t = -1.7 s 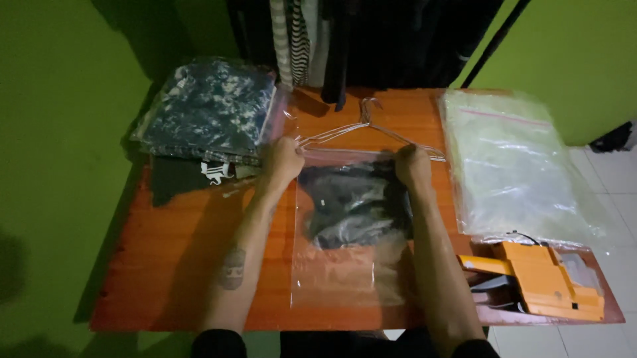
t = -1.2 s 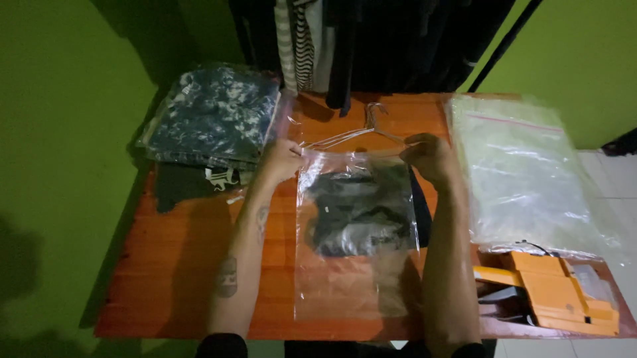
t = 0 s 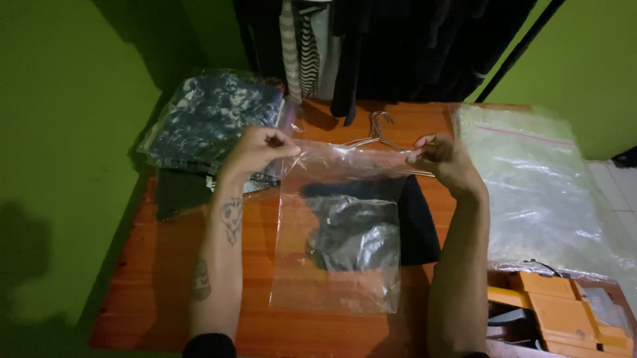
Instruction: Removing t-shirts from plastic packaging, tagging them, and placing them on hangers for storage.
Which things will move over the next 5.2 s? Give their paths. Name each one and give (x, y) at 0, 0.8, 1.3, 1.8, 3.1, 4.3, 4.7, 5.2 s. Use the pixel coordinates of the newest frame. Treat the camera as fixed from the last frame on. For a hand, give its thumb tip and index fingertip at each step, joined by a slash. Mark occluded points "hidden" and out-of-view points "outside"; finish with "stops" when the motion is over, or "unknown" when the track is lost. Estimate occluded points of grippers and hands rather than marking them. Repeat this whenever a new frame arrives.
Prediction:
left hand: (297, 152)/(295, 147) (302, 156)/(304, 151) (305, 154)/(304, 155) (306, 159)/(305, 157) (308, 158)/(308, 154) (316, 159)/(312, 159) stops
right hand: (413, 161)/(418, 148) (409, 168)/(405, 165) (410, 173)/(407, 171) (407, 165)/(406, 164) (403, 166)/(399, 162) (389, 173)/(391, 167) (389, 164)/(390, 159) (383, 164)/(387, 163)

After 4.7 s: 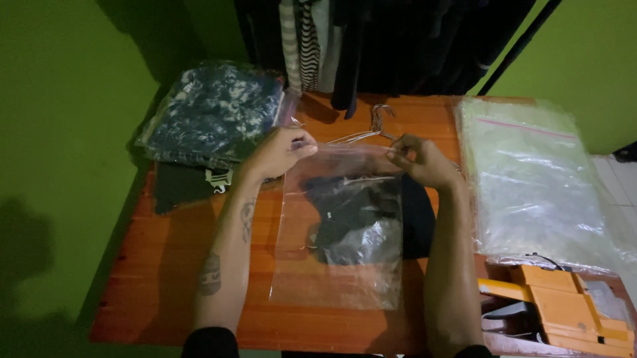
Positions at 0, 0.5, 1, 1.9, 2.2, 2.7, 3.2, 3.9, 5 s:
left hand: (316, 149)/(314, 146) (316, 151)/(314, 147) (318, 153)/(315, 152) (323, 160)/(323, 154) (324, 158)/(323, 155) (331, 159)/(330, 154) (333, 155)/(333, 154) (337, 159)/(337, 157) (351, 165)/(348, 160)
right hand: (389, 157)/(390, 152) (383, 157)/(387, 156) (384, 163)/(383, 158) (382, 158)/(381, 155) (385, 162)/(381, 152) (384, 165)/(381, 158) (378, 161)/(379, 157) (372, 163)/(372, 158) (369, 168)/(371, 160)

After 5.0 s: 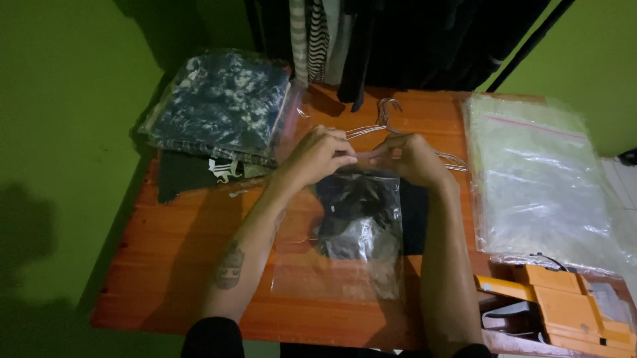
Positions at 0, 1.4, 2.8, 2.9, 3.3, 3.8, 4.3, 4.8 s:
clear plastic zip bag: (340, 226) (344, 225) (370, 191) (375, 189) (360, 180) (379, 173) (527, 119) (543, 160)
left hand: (355, 162)/(351, 156) (335, 159)/(334, 149) (327, 153)/(311, 120) (330, 155)/(333, 147) (335, 132)/(340, 131) (374, 173)/(387, 112) (497, 128)/(514, 52) (516, 173)/(525, 119)
right hand: (373, 165)/(374, 156) (394, 152)/(392, 148) (439, 127)/(438, 117) (445, 134)/(449, 109) (421, 180)/(448, 150) (424, 197)/(433, 179) (594, 122)/(601, 117) (599, 172)/(604, 165)

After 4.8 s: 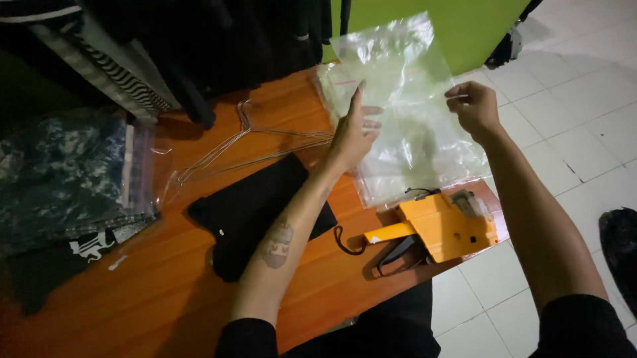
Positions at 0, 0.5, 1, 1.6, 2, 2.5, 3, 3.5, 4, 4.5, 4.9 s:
clear plastic zip bag: (403, 107) (401, 129) (405, 128) (404, 128) stops
black t-shirt: (259, 212) (259, 212) (259, 212) (259, 212) (259, 212) (259, 212) (266, 216) (265, 214) (259, 206) (251, 211) (221, 199)
left hand: (377, 132)/(362, 80) (389, 163)/(355, 98) (392, 192)/(396, 170) (388, 198)/(395, 185) (391, 195)/(395, 168) (372, 185)/(370, 152) (236, 207)/(222, 182) (235, 251)/(221, 248) (204, 194)/(205, 185) (215, 219)/(212, 204) (177, 221)/(183, 206)
right hand: (451, 102)/(452, 95) (455, 121)/(451, 113) (426, 168)/(418, 166) (418, 182)/(417, 181) (422, 168)/(418, 151) (419, 164)/(416, 145) (284, 192)/(275, 173) (227, 199)/(205, 182) (247, 174)/(242, 157) (274, 179)/(268, 168) (280, 146)/(277, 114)

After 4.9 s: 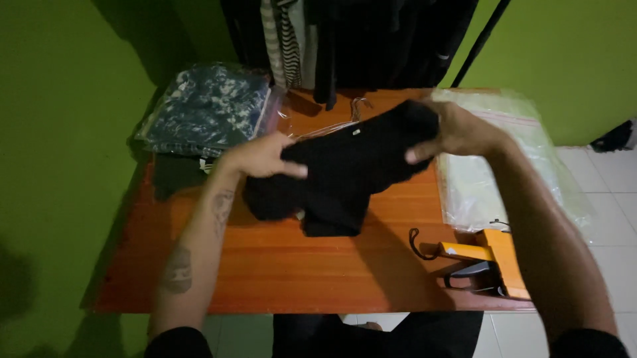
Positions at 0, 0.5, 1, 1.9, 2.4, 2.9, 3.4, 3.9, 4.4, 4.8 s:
black t-shirt: (343, 169) (374, 157) (349, 242) (351, 230) (347, 233) (351, 235) stops
orange price label gun: (503, 261) (503, 261) (503, 261) (503, 261) (503, 261) (503, 261) (503, 261) (559, 248) (573, 221) (409, 149)
left hand: (302, 175)/(305, 167) (260, 75)/(242, 114) (303, 186)/(298, 172) (344, 202)/(337, 167) (348, 193)/(331, 159) (350, 194)/(330, 157) (454, 247)/(448, 230) (488, 260)/(460, 258) (453, 233)/(449, 220) (349, 170)/(346, 154)
right hand: (410, 140)/(412, 115) (525, 128)/(500, 116) (411, 193)/(421, 180) (346, 208)/(365, 182) (344, 236)/(362, 201) (362, 218)/(384, 190) (522, 206)/(525, 192) (558, 219)/(554, 207) (571, 188)/(559, 175) (442, 191)/(439, 130)

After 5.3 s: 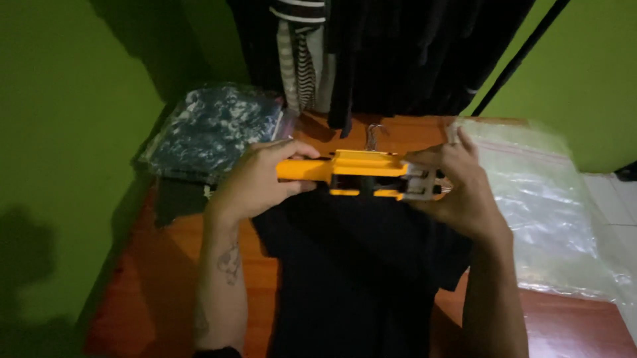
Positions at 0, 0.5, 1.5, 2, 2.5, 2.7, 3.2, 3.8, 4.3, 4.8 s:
black t-shirt: (356, 276) (356, 276) (356, 276) (356, 276) (356, 276) (356, 276) (356, 276) (356, 276) (356, 276) (346, 264)
orange price label gun: (366, 174) (356, 169) (340, 166) (344, 164) (342, 165) (343, 166) (347, 164) (350, 175) (350, 181) (330, 171)
left hand: (313, 185)/(317, 157) (342, 196)/(328, 147) (327, 181)/(311, 140) (315, 157)/(314, 138) (311, 156)/(314, 140) (310, 156)/(314, 140) (315, 155)/(319, 140) (340, 194)/(323, 152) (320, 204)/(320, 174) (312, 203)/(311, 200)
right hand: (406, 201)/(411, 162) (394, 196)/(399, 159) (410, 194)/(415, 173) (419, 175)/(419, 161) (417, 176)/(416, 162) (415, 177)/(414, 159) (388, 216)/(396, 151) (396, 204)/(405, 154) (395, 206)/(395, 162) (382, 172)/(378, 167)

